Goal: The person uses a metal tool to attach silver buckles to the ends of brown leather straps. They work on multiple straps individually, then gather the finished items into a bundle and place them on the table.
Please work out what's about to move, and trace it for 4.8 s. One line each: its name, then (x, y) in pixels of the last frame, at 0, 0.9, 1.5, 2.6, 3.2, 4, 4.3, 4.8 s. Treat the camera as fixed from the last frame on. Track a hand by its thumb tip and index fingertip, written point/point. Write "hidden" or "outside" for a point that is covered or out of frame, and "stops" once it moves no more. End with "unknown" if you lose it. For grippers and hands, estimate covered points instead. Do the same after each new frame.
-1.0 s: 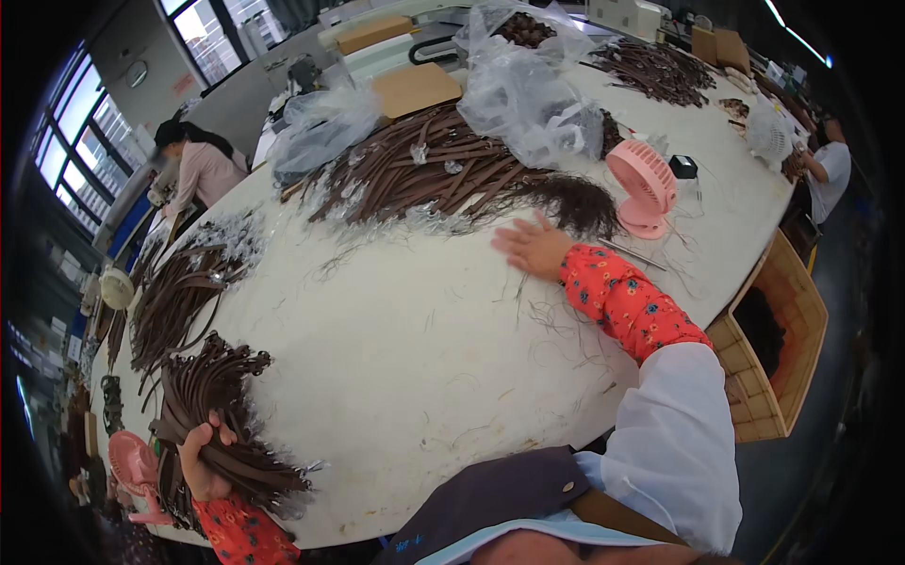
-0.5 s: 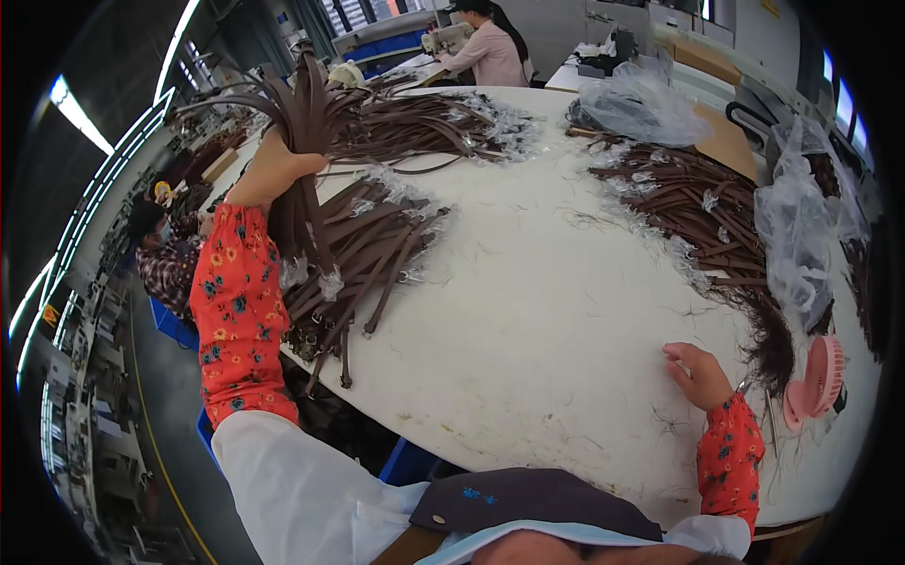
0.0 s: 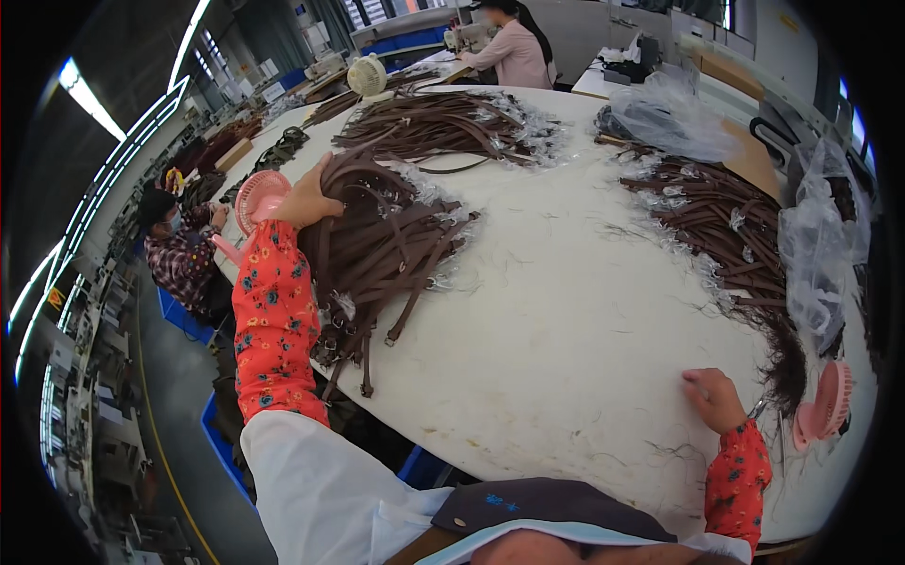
bundle of brown leather straps: (337, 209) (562, 244) (492, 254) (502, 293) (539, 299) (500, 319) (489, 304) (496, 321)
left hand: (336, 204)/(330, 158) (586, 287)/(590, 237) (503, 262)/(515, 225) (505, 355)/(558, 282) (522, 336)/(562, 298) (489, 355)/(531, 306) (475, 347)/(521, 292) (477, 376)/(525, 318)
right hand: (692, 390)/(690, 375) (616, 250)/(604, 280) (767, 373)/(770, 351) (545, 291)/(511, 306) (651, 311)/(620, 331) (758, 348)/(760, 347) (752, 345)/(756, 337) (635, 320)/(635, 316)

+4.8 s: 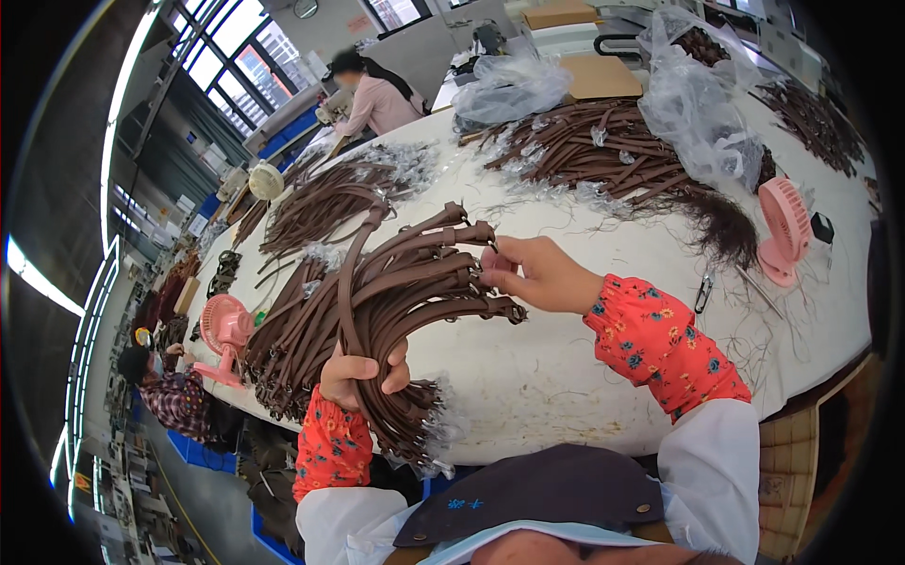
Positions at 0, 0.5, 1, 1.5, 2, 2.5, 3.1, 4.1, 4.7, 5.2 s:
bundle of brown leather straps: (372, 325) (360, 293) (366, 256) (381, 263) (355, 270) (418, 265) (453, 253) (526, 348) (409, 315) (253, 252)
left hand: (372, 368)/(394, 314) (355, 273)/(369, 259) (364, 227)/(361, 218) (362, 235)/(361, 227) (325, 242)/(327, 231) (412, 245)/(409, 229) (430, 230)/(455, 225) (522, 370)/(503, 280) (429, 321)/(441, 281) (247, 256)/(249, 231)
right hand: (491, 273)/(496, 269) (523, 287)/(518, 285) (497, 336)/(483, 302) (490, 339)/(486, 336) (663, 277)/(659, 262) (445, 344)/(444, 237) (479, 301)/(467, 267) (567, 346)/(532, 323) (547, 326)/(507, 276) (586, 325)/(578, 314)

